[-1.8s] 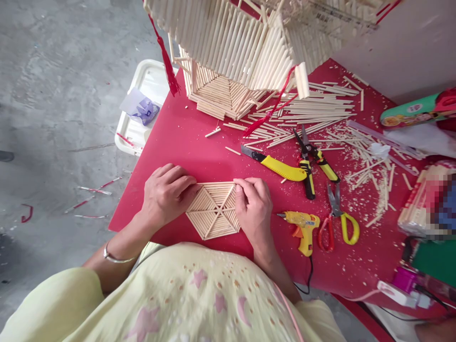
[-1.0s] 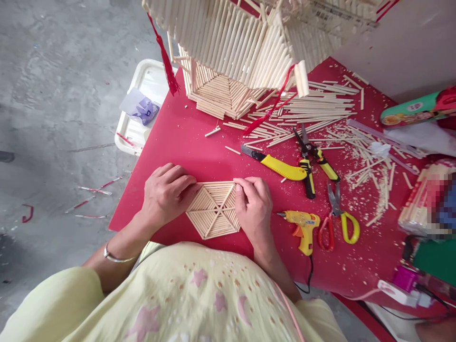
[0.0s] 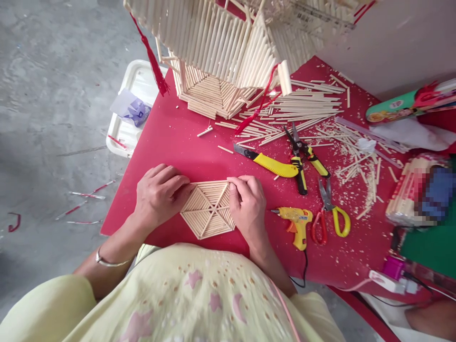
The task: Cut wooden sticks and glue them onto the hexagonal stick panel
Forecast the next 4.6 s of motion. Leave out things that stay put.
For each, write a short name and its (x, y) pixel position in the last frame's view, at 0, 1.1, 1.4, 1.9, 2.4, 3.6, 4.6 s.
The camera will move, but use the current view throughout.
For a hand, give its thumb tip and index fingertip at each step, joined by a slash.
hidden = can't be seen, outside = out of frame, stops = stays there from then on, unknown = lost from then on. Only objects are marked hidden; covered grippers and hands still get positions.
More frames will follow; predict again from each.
thin wooden stick: (209, 181) (209, 182) (207, 182) (197, 172) (202, 180) (237, 198) (254, 211)
black and yellow pliers: (301, 155) (301, 155) (301, 155) (300, 153) (341, 157) (235, 222) (238, 218)
left hand: (190, 186)/(187, 185) (191, 185)/(186, 186) (190, 184)/(185, 186) (180, 182)/(178, 183) (182, 197)/(173, 200) (213, 218)/(200, 210) (221, 228)/(211, 231)
right hand: (234, 185)/(226, 179) (234, 186)/(226, 179) (247, 194)/(246, 172) (297, 179)/(317, 153) (331, 177)/(349, 160) (232, 261)/(231, 217) (236, 245)/(237, 221)

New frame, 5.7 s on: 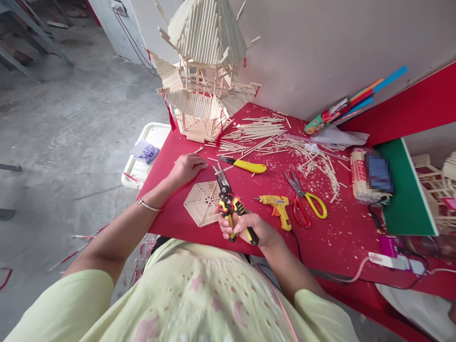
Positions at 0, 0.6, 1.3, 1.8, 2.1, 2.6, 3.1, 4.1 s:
thin wooden stick: (213, 160) (208, 161) (207, 176) (203, 173) (201, 169) (199, 170) (198, 171) (203, 174)
black and yellow pliers: (229, 199) (237, 199) (275, 163) stops
yellow hot glue gun: (277, 206) (277, 206) (277, 206) (283, 198) (239, 167) (222, 169) (221, 170) (232, 169)
left hand: (207, 164)/(207, 164) (217, 159)/(213, 163) (211, 174)/(209, 176) (208, 171)/(206, 173) (203, 165)/(202, 168) (200, 166)/(198, 170) (199, 167)/(198, 170) (205, 170)/(204, 174)
right hand: (237, 231)/(219, 210) (243, 213)/(239, 192) (286, 206)/(290, 198) (281, 208)/(282, 203) (236, 180)/(245, 176) (222, 175)/(227, 171) (222, 175)/(225, 170) (234, 175)/(236, 172)

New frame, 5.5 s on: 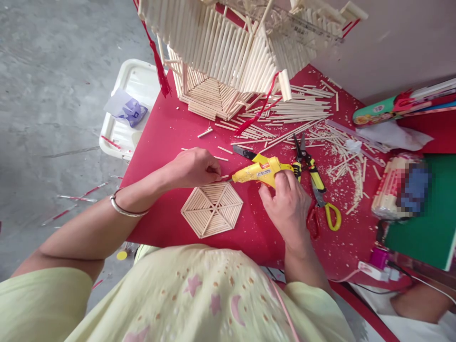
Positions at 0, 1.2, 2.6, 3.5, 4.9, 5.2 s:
thin wooden stick: (217, 179) (218, 181) (213, 157) (179, 185) (188, 181) (182, 183)
yellow hot glue gun: (262, 172) (266, 173) (281, 192) (286, 209) (284, 215) (284, 215)
left hand: (215, 176)/(213, 181) (212, 176)/(217, 182) (202, 159)/(204, 158) (168, 202)/(171, 195) (176, 198)/(176, 195) (171, 202)/(170, 198)
right hand: (267, 183)/(269, 178) (265, 185)/(271, 180) (261, 206)/(281, 200) (277, 222)/(283, 215) (243, 233)/(239, 220) (243, 234)/(243, 223)

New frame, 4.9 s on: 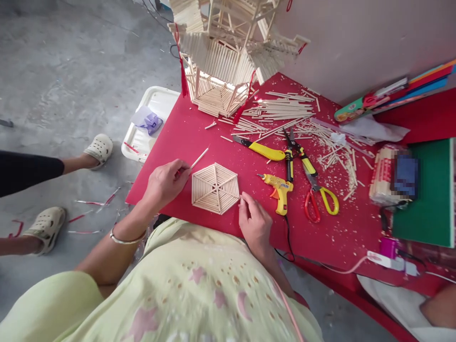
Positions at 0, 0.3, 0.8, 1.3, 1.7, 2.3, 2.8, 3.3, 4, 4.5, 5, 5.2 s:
thin wooden stick: (198, 160) (193, 162) (199, 166) (203, 169) (213, 158) (254, 185) (264, 179) (236, 160) (218, 142) (207, 149) (203, 167) (204, 167)
red and yellow scissors: (318, 195) (318, 195) (318, 195) (318, 195) (318, 195) (318, 195) (321, 198) (278, 195) (258, 167) (253, 140) (261, 139) (261, 139)
left hand: (188, 171)/(187, 172) (184, 175)/(183, 175) (184, 174)/(187, 175) (184, 172)/(189, 174) (198, 170)/(202, 171) (247, 197)/(237, 201) (265, 195)/(252, 197) (229, 173)/(230, 172) (212, 149)/(214, 152) (200, 154)/(202, 157) (190, 172)/(193, 174) (190, 172)/(194, 173)
right hand: (244, 202)/(241, 193) (244, 201)/(244, 192) (234, 178)/(229, 167) (232, 176)/(227, 167) (274, 180)/(270, 184) (316, 205)/(314, 198) (317, 206)/(333, 195) (268, 214)/(279, 186) (247, 172)/(250, 157) (251, 148)/(253, 132) (237, 166)/(227, 155) (227, 166)/(216, 157)

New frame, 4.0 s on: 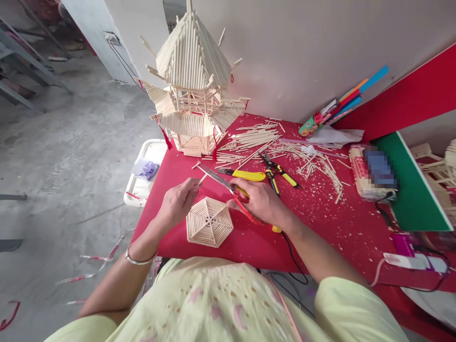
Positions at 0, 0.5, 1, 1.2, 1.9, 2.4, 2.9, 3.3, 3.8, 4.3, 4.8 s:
thin wooden stick: (201, 181) (194, 187) (194, 202) stops
red and yellow scissors: (237, 194) (234, 169) (239, 167) stops
left hand: (196, 188)/(199, 189) (188, 193)/(192, 194) (183, 210)/(187, 211) (183, 209)/(187, 210) (183, 208)/(188, 208) (181, 210)/(189, 207) (179, 211)/(188, 208) (180, 210)/(188, 208) stops
right hand: (226, 201)/(229, 186) (233, 177)/(232, 163) (222, 196)/(211, 188) (214, 197)/(204, 191) (211, 199)/(201, 194) stops

